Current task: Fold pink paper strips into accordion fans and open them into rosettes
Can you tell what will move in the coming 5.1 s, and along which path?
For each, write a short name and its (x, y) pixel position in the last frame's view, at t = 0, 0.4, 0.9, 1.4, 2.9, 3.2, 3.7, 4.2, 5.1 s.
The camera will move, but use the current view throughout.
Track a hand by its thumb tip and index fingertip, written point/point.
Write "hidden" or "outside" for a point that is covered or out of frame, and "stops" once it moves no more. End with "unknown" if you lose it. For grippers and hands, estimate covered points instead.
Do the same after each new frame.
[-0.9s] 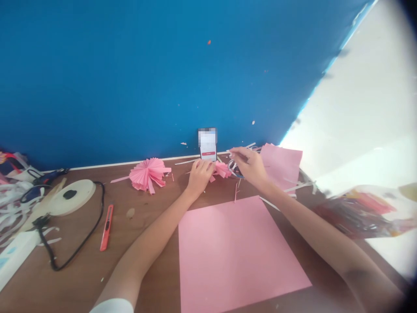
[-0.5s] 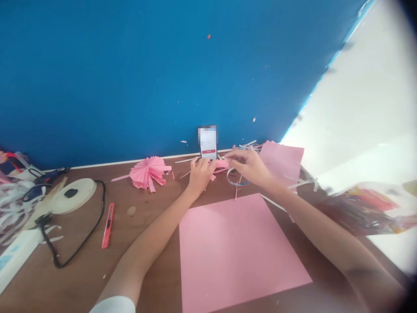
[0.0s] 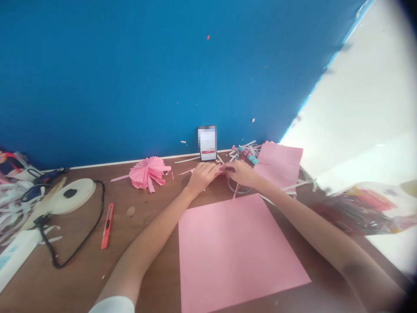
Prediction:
right hand: (227, 170)/(223, 174) (227, 171)/(224, 174) (227, 171)/(223, 174) (226, 171)/(222, 172) (227, 171)/(225, 167) (226, 168)/(223, 167) (230, 170)/(219, 172) (234, 176)/(217, 169) (232, 167)/(229, 171)

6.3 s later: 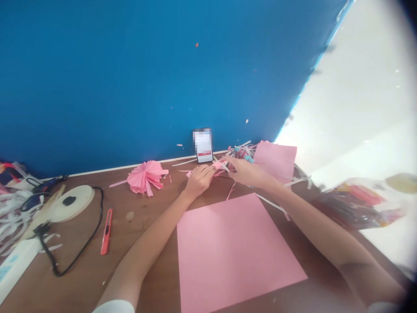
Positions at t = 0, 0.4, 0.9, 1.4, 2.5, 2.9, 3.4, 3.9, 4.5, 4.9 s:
right hand: (233, 171)/(221, 163) (232, 173)/(218, 166) (232, 171)/(218, 171) (231, 169)/(219, 159) (237, 173)/(230, 168) (232, 177)/(225, 171) (222, 169)/(226, 174) unknown

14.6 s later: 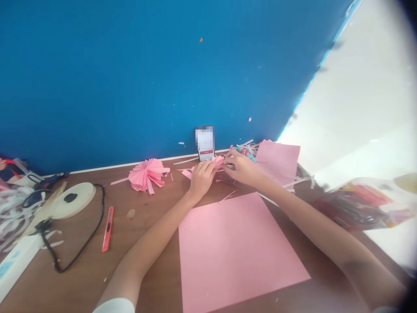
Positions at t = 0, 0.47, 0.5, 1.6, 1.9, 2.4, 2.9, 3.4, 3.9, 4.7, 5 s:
thin roll of tape: (237, 173) (238, 173) (238, 173) (238, 178) (237, 177) (238, 178) (239, 178) (237, 179) stops
left hand: (216, 171)/(218, 164) (211, 168)/(213, 167) (211, 168)/(213, 167) (210, 172)/(217, 171) (210, 170)/(217, 169) (210, 173)/(219, 172) (212, 174)/(220, 171) (213, 173)/(220, 171) (213, 173)/(220, 172) (212, 173)/(217, 173) (211, 173)/(221, 172)

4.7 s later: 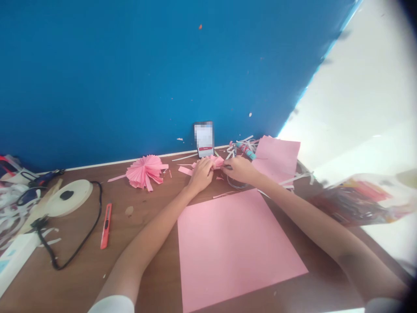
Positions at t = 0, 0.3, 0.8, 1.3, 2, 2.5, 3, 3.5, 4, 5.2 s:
right hand: (224, 168)/(226, 171) (225, 166)/(223, 168) (229, 165)/(229, 169) (229, 163)/(232, 165) (229, 162)/(230, 163) (222, 170)/(224, 164) (221, 173)/(223, 163) (227, 161)/(227, 158) (227, 161)/(226, 162) (225, 163)/(224, 164)

